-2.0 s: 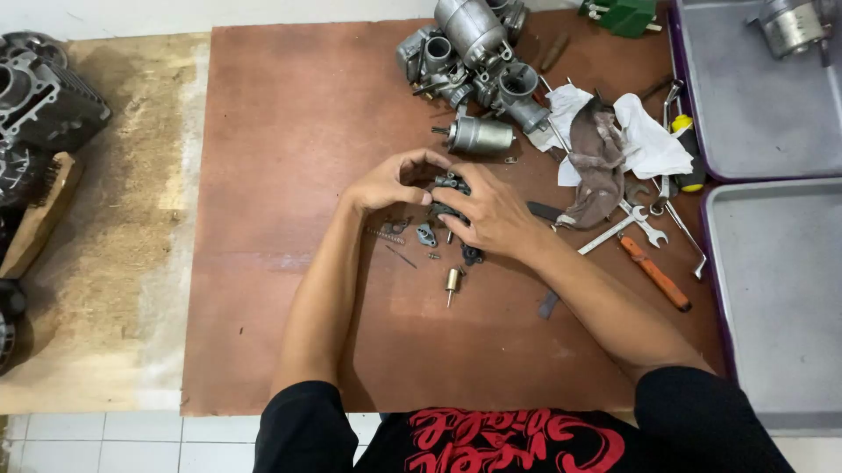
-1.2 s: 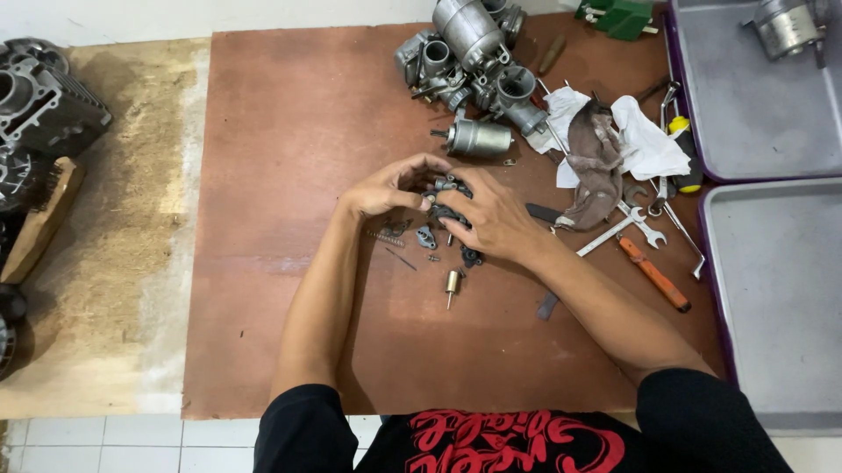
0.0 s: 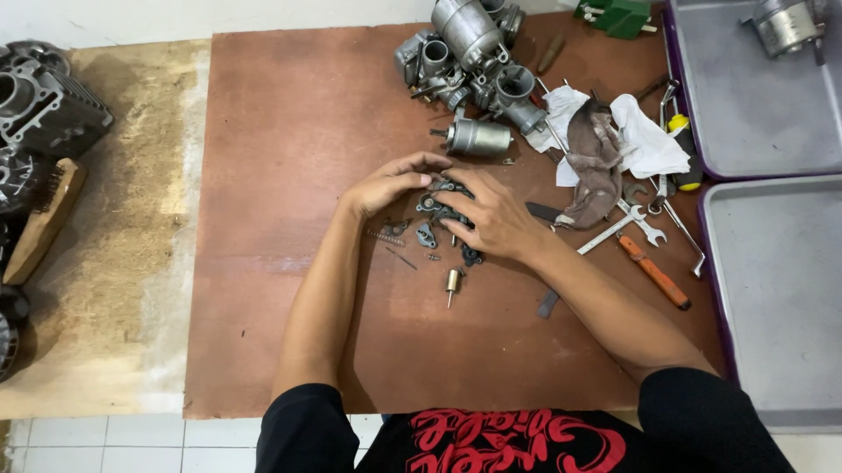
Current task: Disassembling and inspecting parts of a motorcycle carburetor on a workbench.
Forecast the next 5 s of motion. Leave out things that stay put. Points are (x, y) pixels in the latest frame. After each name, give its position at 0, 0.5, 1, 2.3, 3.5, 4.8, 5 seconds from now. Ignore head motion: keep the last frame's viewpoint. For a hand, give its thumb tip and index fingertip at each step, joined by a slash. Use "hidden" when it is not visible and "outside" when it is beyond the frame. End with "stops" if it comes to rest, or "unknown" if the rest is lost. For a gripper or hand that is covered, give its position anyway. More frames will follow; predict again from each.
grey metal carburetor body: (450, 202) (452, 205) (459, 200) (457, 199) (467, 190) (463, 196) (463, 196)
small round black diaphragm: (472, 256) (472, 256) (472, 256) (494, 162) (500, 153) (444, 191) (444, 190)
left hand: (429, 180)/(451, 161) (424, 230)/(454, 162) (428, 220)/(453, 166) (427, 222)/(449, 167) (454, 210)/(459, 146) stops
right hand: (445, 216)/(438, 193) (446, 217)/(440, 181) (476, 211)/(475, 177) (498, 181)/(490, 146) (509, 160)/(501, 134) (458, 197)/(454, 177) (457, 197)/(454, 178)

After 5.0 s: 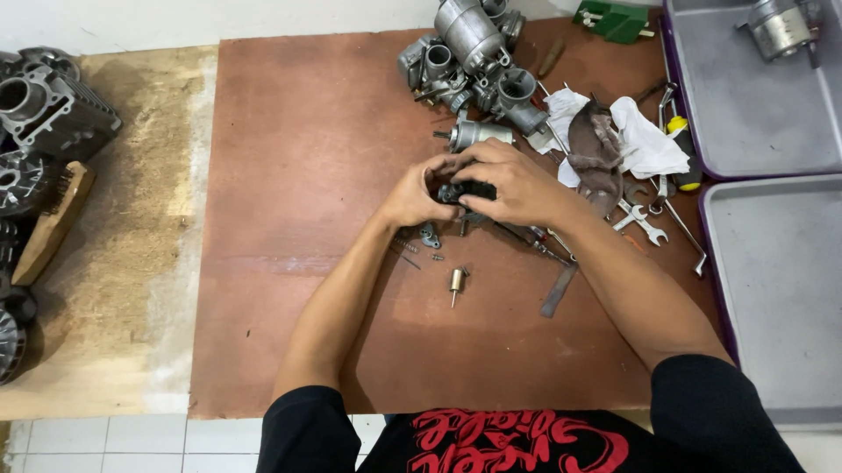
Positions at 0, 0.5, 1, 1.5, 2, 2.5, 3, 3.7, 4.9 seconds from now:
left hand: (459, 216)/(468, 162) (457, 217)/(467, 168) (460, 221)/(465, 178) (462, 197)/(468, 177) (463, 192)/(472, 174) (459, 197)/(470, 176) (453, 187)/(472, 176) (452, 178)/(473, 178) (435, 179)/(470, 174)
right hand: (460, 199)/(458, 181) (460, 200)/(457, 182) (462, 201)/(460, 183) (463, 199)/(458, 183) (473, 207)/(463, 175) (458, 206)/(464, 190) (461, 204)/(466, 198) stops

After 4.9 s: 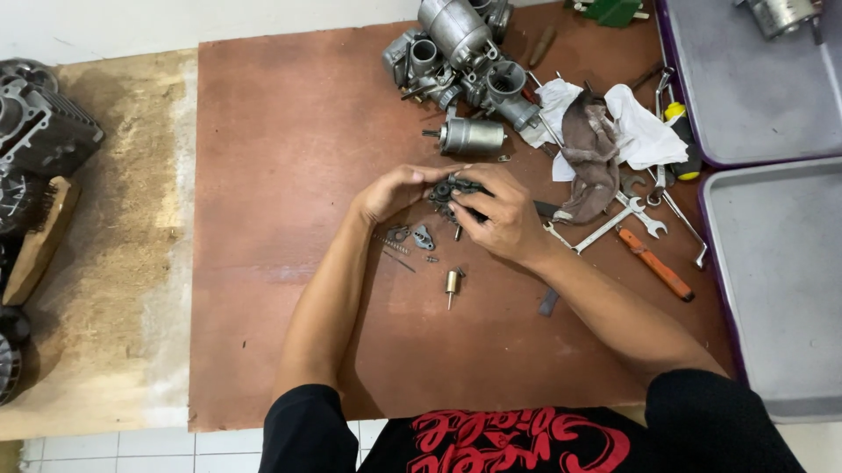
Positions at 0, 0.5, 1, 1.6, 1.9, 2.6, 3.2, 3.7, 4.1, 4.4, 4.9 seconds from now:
grey metal carburetor body: (459, 197) (461, 198) (460, 201) (465, 201) (467, 206) (462, 215) (460, 219) (460, 214) stops
left hand: (422, 176)/(459, 169) (443, 194)/(459, 172) (441, 198)/(456, 174) (442, 204)/(459, 175) (439, 206)/(457, 177) (438, 213)/(451, 183) stops
right hand: (451, 199)/(454, 195) (450, 200)/(454, 198) (447, 207)/(452, 202) (467, 236)/(467, 230) (466, 276)/(465, 271) (449, 197)/(449, 196) (442, 204)/(452, 195) (450, 202)/(443, 198) (448, 203)/(442, 198) (455, 194)/(443, 192) (446, 208)/(445, 201)

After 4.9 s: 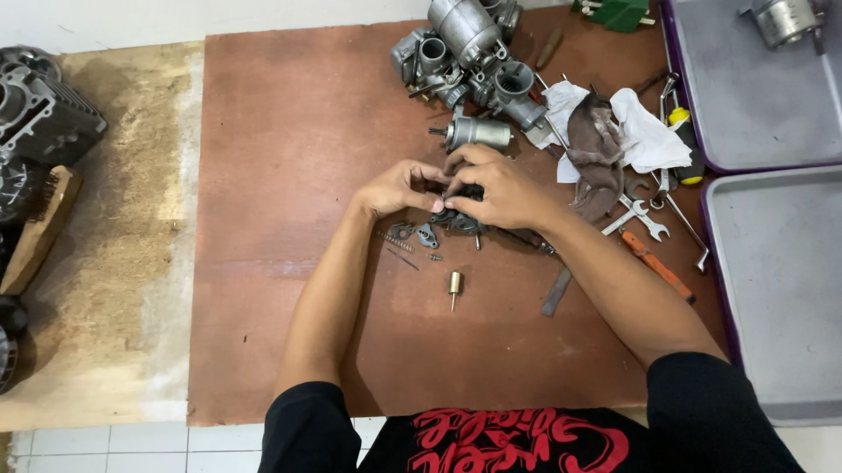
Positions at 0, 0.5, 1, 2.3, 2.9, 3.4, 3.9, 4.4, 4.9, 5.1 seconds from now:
short small metal spring: (434, 258) (434, 258) (434, 258) (434, 258) (434, 258) (434, 258) (445, 230) (456, 200) (468, 169) (466, 156)
right hand: (451, 205)/(451, 197) (448, 206)/(451, 197) (448, 203)/(451, 198) (446, 205)/(456, 197) (446, 206)/(452, 197) (448, 204)/(451, 199) (435, 253)/(435, 252) (448, 234)/(443, 230) (473, 169)/(471, 163) (470, 155)/(469, 149)

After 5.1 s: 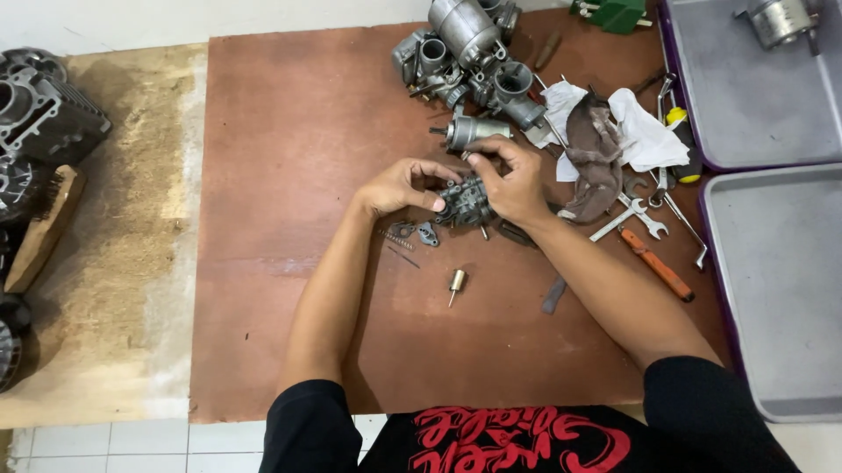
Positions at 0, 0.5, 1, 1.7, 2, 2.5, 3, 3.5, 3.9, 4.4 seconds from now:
grey metal carburetor body: (467, 202) (451, 196) hidden hidden hidden (470, 197) (466, 193) (458, 175) stops
left hand: (439, 211)/(455, 177) (439, 209)/(446, 185) (437, 211)/(448, 181) (436, 214)/(449, 179) (433, 213)/(445, 178) (444, 212)/(457, 179) (452, 217)/(448, 180) (460, 204)/(433, 154) (464, 199)/(429, 156) (470, 197)/(427, 164)
right hand: (470, 155)/(469, 149) (436, 218)/(433, 214) (434, 219)/(437, 214) (430, 215)/(434, 206) (432, 216)/(434, 200) (474, 216)/(476, 168) (483, 205)/(479, 170) (486, 180)/(486, 159) (484, 219)/(485, 201) (488, 207)/(487, 204)

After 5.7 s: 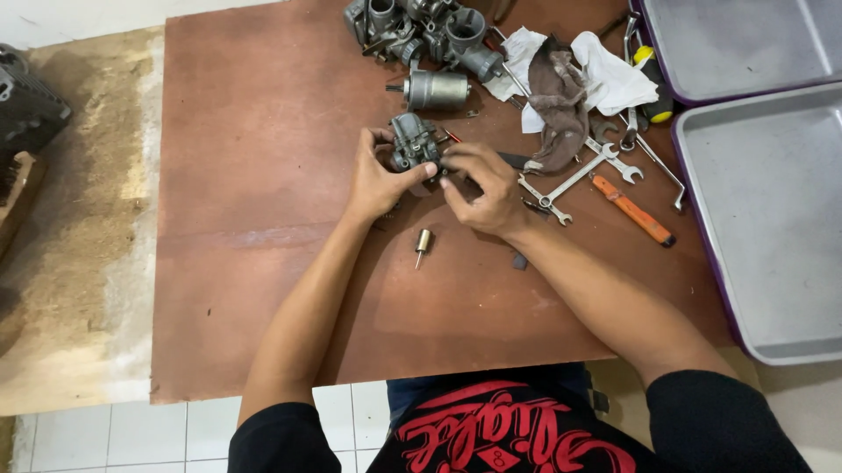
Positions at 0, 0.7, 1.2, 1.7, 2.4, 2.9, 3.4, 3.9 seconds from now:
right hand: (441, 174)/(443, 164) (435, 176)/(437, 165) (439, 172)/(442, 168) (437, 165)/(441, 162) (438, 164)/(444, 164) (440, 168)/(446, 166) (442, 168)/(449, 154) (495, 198)/(498, 177)

